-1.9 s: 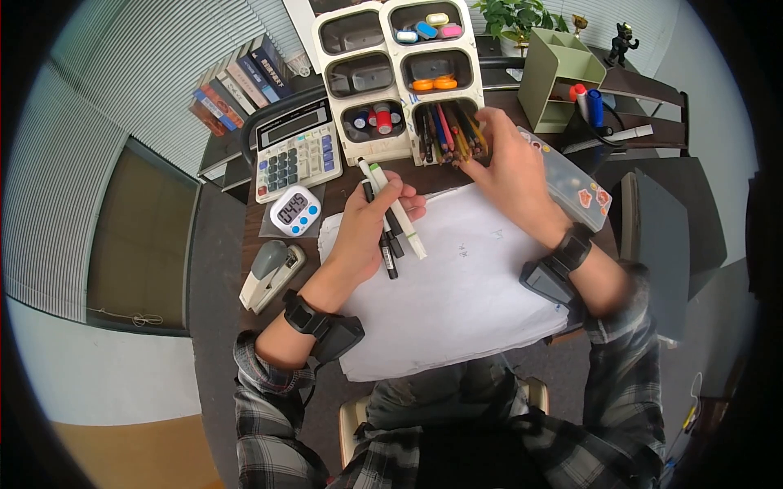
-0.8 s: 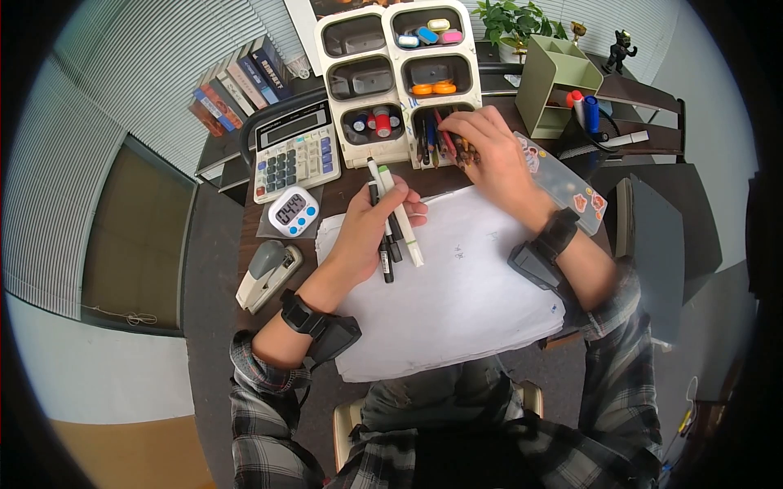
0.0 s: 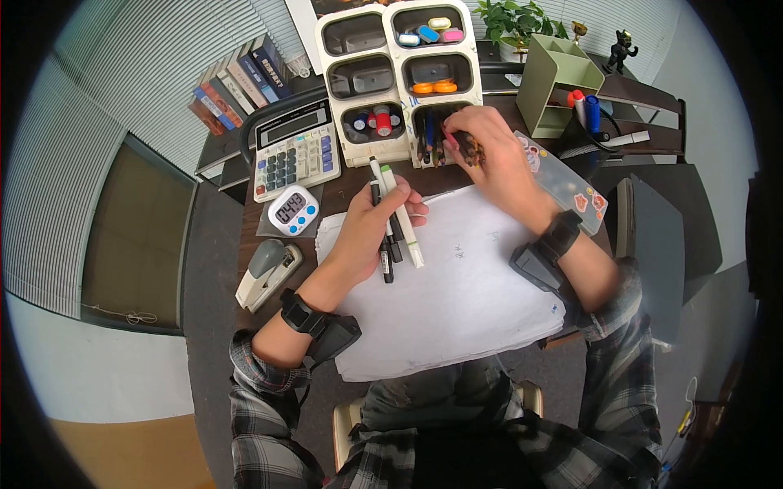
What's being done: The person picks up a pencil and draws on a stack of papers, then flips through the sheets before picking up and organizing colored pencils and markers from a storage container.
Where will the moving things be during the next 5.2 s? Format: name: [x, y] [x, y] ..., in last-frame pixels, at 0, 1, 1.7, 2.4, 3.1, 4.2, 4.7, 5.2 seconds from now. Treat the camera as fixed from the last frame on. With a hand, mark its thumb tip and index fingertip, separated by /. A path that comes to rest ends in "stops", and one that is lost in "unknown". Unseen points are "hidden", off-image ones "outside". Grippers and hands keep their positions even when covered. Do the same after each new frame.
bundle of colored pencils: [455, 143] [463, 141] [462, 142] [455, 149] [449, 151] [440, 152] stops
right hand: [458, 153]/[454, 129] [456, 141]/[467, 126] [457, 148]/[467, 131] [460, 163]/[453, 137] [467, 160]/[449, 122] [454, 159]/[437, 126] [446, 158]/[432, 129] [444, 157]/[429, 130]

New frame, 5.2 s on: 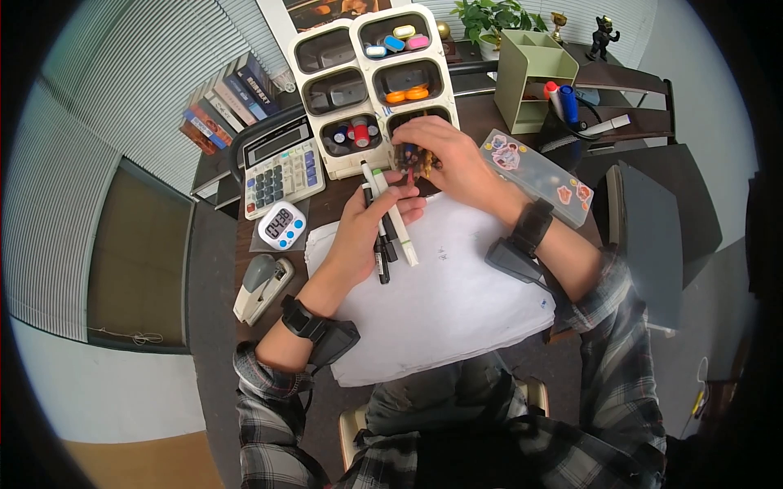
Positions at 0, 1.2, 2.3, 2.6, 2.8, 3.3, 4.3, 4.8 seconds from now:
bunch of black and white markers: [385, 219] [373, 223] [321, 179] [284, 108] [289, 77] [320, 79] [338, 98] [343, 99]
bundle of colored pencils: [415, 159] [422, 155] [427, 158] stops
left hand: [394, 187]/[399, 176] [380, 173]/[388, 206] [328, 121]/[332, 154] [276, 64]/[289, 78] [288, 37]/[299, 53] [336, 48]/[321, 61] [359, 91]/[342, 82] [352, 114]/[333, 89]
right hand: [421, 163]/[402, 138] [421, 162]/[409, 137] [428, 167]/[419, 139] [426, 166]/[420, 141] stops

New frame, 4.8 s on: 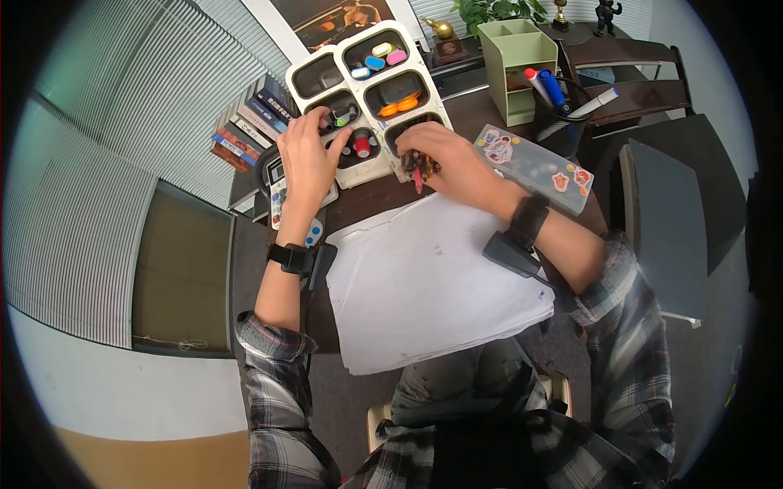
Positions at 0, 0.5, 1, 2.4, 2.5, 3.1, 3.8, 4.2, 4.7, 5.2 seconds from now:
bundle of colored pencils: [417, 165] [417, 165] [412, 163] [425, 143] [416, 165] [406, 213] [407, 208] stops
left hand: [346, 131]/[326, 112] [346, 150]/[334, 127] [364, 173]/[370, 163] [356, 173]/[366, 152] [356, 179]/[372, 152] [423, 214]/[436, 206] [415, 209]/[425, 200] [414, 207]/[424, 198] [420, 209]/[427, 198] [417, 213]/[425, 200]
right hand: [418, 171]/[407, 152] [413, 175]/[402, 142] [415, 167]/[395, 153] [413, 110]/[408, 114] [398, 132]/[394, 141] [384, 184]/[398, 203] [397, 183]/[395, 199] [402, 177]/[397, 194] [405, 182]/[397, 188] [396, 187]/[391, 194]

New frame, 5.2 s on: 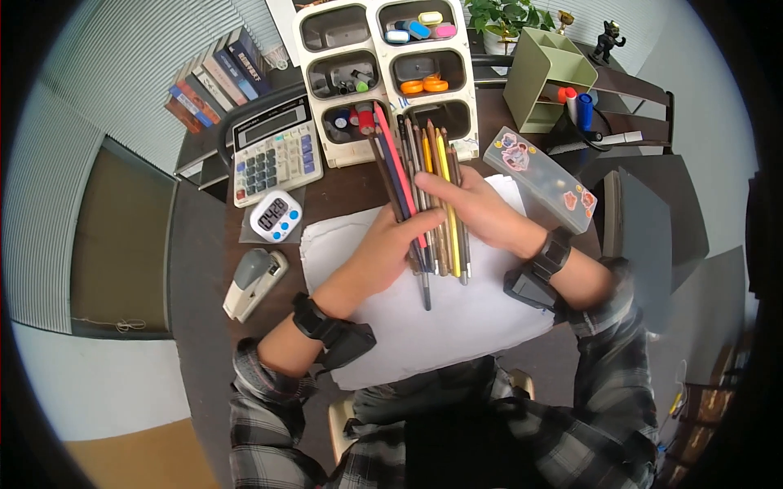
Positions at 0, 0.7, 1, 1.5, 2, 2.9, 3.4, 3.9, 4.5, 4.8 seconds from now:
bundle of colored pencils: [429, 203] [427, 202] [426, 200] [425, 200] [425, 200] [425, 201] [427, 198] [434, 194] [446, 184] [453, 178]
left hand: [437, 212]/[441, 197] [441, 218]/[443, 191] [437, 212]/[440, 191] [436, 211]/[439, 199] [435, 208]/[437, 199] [430, 200]/[434, 193] [433, 207]/[439, 197] [431, 204]/[441, 195] [430, 200]/[439, 207] [426, 194]/[435, 209]
right hand: [421, 178]/[404, 184] [421, 188]/[405, 184] [423, 189]/[406, 185] [427, 172]/[406, 185] [429, 169]/[407, 186] [426, 177]/[410, 184] [422, 186]/[410, 186] [423, 187]/[418, 170] [432, 175]/[430, 157] [439, 164]/[436, 150]

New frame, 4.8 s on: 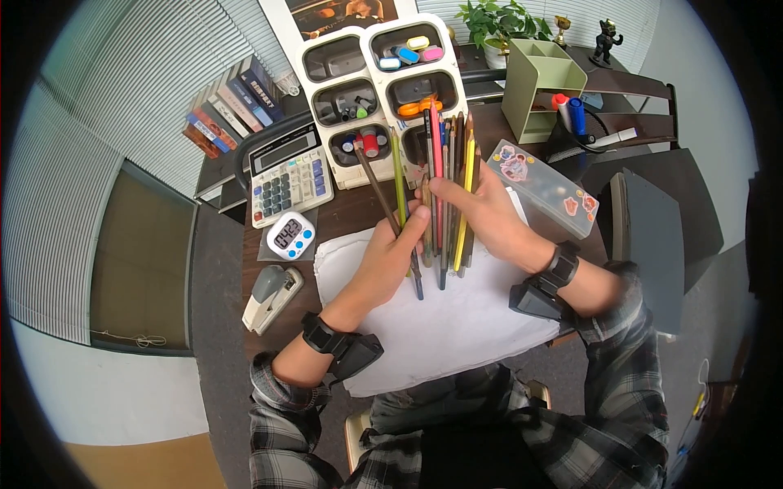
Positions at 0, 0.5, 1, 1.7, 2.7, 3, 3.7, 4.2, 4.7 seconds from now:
bundle of colored pencils: [449, 193] [454, 189] [455, 188] [454, 191] [446, 205] [446, 207] [445, 214] [446, 217] [466, 200]
small bunch of green, blue and dark pencils: [398, 213] [349, 206] [375, 206] [406, 203] [405, 205] [404, 205] [408, 205] [410, 209] [410, 201]
left hand: [425, 209]/[435, 223] [375, 186]/[390, 183] [409, 201]/[401, 222] [445, 228]/[421, 205] [428, 215]/[413, 207] [423, 215]/[409, 206] [428, 222]/[417, 205] [430, 223]/[421, 206] [424, 216]/[415, 210]
right hand: [434, 181]/[432, 167] [439, 174]/[436, 161] [439, 176]/[438, 162] [436, 180]/[435, 160] [434, 181]/[424, 174] [430, 187]/[424, 179] [419, 208]/[424, 187] [416, 209]/[428, 181] [439, 181]/[445, 159]

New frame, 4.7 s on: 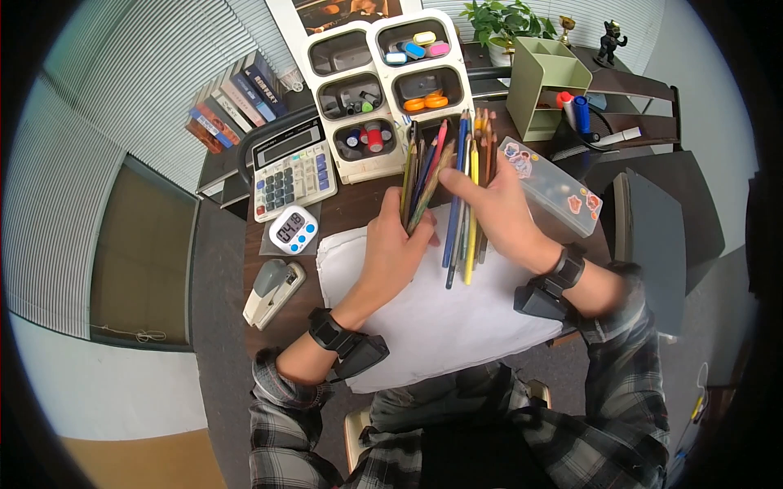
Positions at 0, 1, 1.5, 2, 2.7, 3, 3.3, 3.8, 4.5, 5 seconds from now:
bundle of colored pencils: [471, 196] [463, 208] [461, 208] [463, 211] [473, 200] [481, 192] [468, 210] [485, 187] [474, 196] [458, 205]
small bunch of green, blue and dark pencils: [415, 196] [408, 202] [409, 204] [403, 216] [399, 212] [343, 196] [359, 205] [332, 202] [422, 208] [440, 213]
short worn green-brown pencil: hidden hidden hidden hidden [431, 195] [427, 191] [425, 224] [425, 224] hidden hidden
left hand: [429, 211]/[419, 205] [439, 209]/[434, 205] [444, 216]/[436, 207] [427, 218]/[430, 209] [422, 193]/[425, 205] [367, 170]/[371, 188] [384, 175]/[379, 186] [367, 187]/[358, 194] [452, 228]/[433, 210] [452, 231]/[439, 196]
right hand: [444, 176]/[450, 154] [435, 186]/[434, 169] [434, 185]/[427, 173] [434, 189]/[429, 185] [446, 173]/[445, 165] [454, 160]/[458, 157] [440, 180]/[439, 174] [461, 156]/[465, 144] [445, 171]/[445, 168] [446, 167]/[433, 171]

